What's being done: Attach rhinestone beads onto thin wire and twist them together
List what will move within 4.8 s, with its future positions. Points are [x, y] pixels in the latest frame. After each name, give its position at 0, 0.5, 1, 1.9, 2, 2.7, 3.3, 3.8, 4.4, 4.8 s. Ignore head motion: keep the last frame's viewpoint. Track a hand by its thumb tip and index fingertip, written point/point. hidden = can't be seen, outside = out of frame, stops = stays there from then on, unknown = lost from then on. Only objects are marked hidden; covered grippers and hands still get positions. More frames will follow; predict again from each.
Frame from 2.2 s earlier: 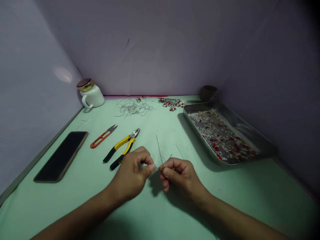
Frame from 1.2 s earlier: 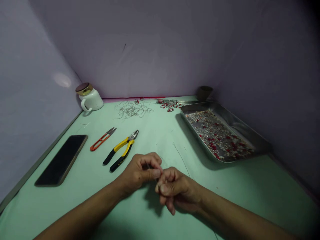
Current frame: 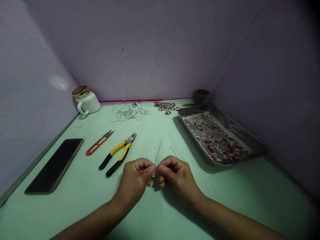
thin wire sprig with rhinestones: [154, 167] [161, 190] [166, 201] [151, 168] [151, 168] [154, 168] [157, 163] [153, 168] [149, 169] [152, 165]
left hand: [157, 166]/[155, 174] [166, 186]/[162, 194] [171, 201]/[164, 206] [151, 158]/[148, 162] [150, 158]/[148, 164] [153, 165]/[150, 171] [160, 167]/[160, 169] [157, 167]/[153, 172] [152, 163]/[149, 170] [157, 164]/[154, 173]
right hand: [156, 166]/[160, 170] [162, 164]/[155, 164] [161, 183]/[162, 185] [152, 177]/[150, 173] [152, 176]/[150, 176] [151, 172]/[152, 179] [154, 170]/[155, 171] [150, 176]/[154, 179] [157, 178]/[157, 178] [221, 132]/[212, 124]

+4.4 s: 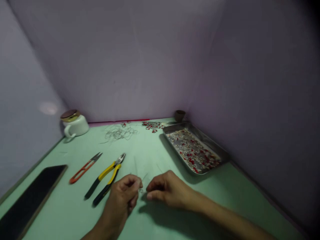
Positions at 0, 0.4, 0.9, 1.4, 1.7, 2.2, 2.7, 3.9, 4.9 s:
thin wire sprig with rhinestones: [141, 187] [144, 183] [145, 183] [145, 184] [144, 182] [145, 183] stops
left hand: [143, 180]/[141, 188] [148, 180]/[146, 191] [149, 181]/[145, 193] [149, 182]/[145, 193] [146, 180]/[145, 195] [149, 182]/[147, 195] [150, 181]/[147, 187] [149, 180]/[147, 194] [151, 181]/[148, 192]
right hand: [149, 196]/[149, 196] [200, 146]/[193, 139] [195, 145]/[189, 143] [200, 152]/[192, 148] [200, 152]/[192, 149] [195, 150]/[187, 150] unknown

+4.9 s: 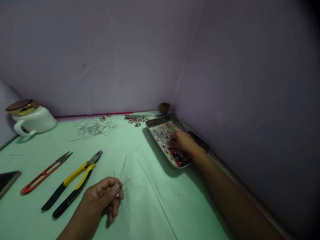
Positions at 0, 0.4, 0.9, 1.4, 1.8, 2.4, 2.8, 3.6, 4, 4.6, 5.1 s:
thin wire sprig with rhinestones: [119, 184] [118, 188] [123, 201] [123, 200] [123, 199] [123, 199] [118, 191] [116, 186] [112, 190] [118, 185] [115, 190]
small rhinestone bead: hidden [168, 134] [133, 169] [133, 169] [132, 170] [131, 172] [127, 177] [117, 190] [114, 194] [118, 187] [116, 192]
left hand: [123, 183]/[121, 195] [121, 185]/[119, 197] [125, 202]/[123, 214] [126, 200]/[122, 214] [126, 200]/[122, 215] [124, 199]/[122, 212] [121, 189]/[121, 200] [116, 179]/[116, 178] [115, 180]/[114, 184] [117, 187]/[115, 190] [107, 191]/[114, 199]
right hand: [173, 143]/[171, 144] [169, 134]/[167, 136] [132, 171]/[133, 164] [132, 170]/[133, 164] [132, 171]/[133, 165] [131, 173]/[130, 162] [133, 168]/[130, 161] [116, 191]/[115, 196] [115, 198]/[113, 194] [117, 190]/[117, 190] [114, 195]/[117, 198]

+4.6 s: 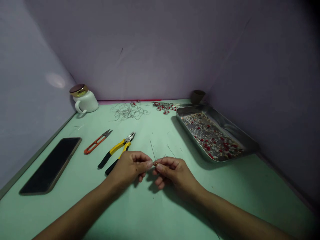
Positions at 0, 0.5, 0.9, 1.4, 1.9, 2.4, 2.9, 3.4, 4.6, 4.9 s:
thin wire sprig with rhinestones: [155, 162] [153, 166] [154, 165] [155, 165] [156, 165] [154, 167] [155, 166] [157, 164] [158, 203] [156, 172]
small rhinestone bead: [155, 164] [154, 168] [154, 167] [155, 167] [155, 167] [154, 169] [155, 167] [156, 166] [158, 206] [157, 174]
left hand: [155, 163]/[152, 166] [147, 165]/[152, 173] [149, 171]/[150, 178] [155, 168]/[156, 174] [151, 163]/[150, 170] [148, 159]/[151, 157] [149, 174]/[153, 177] [154, 161]/[154, 161] [156, 198]/[160, 200] [153, 169]/[151, 172]
right hand: [155, 166]/[153, 166] [153, 169]/[154, 172] [152, 181]/[153, 188] [154, 177]/[155, 184] [155, 169]/[155, 171] [153, 169]/[156, 173] [150, 185]/[153, 191] [154, 167]/[156, 171] [160, 211]/[156, 214] [155, 177]/[158, 179]

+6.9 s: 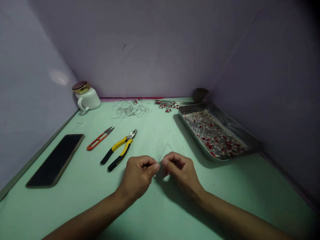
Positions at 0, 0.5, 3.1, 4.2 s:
thin wire sprig with rhinestones: [158, 163] hidden hidden [152, 160]
metal tray of rhinestones: [217, 131] [217, 131] [214, 125] [208, 138]
left hand: [159, 166]/[158, 175] [161, 171]/[155, 183] unknown
right hand: [164, 160]/[164, 166] [160, 164]/[160, 170] [201, 146]/[205, 152] [214, 131]/[215, 134]

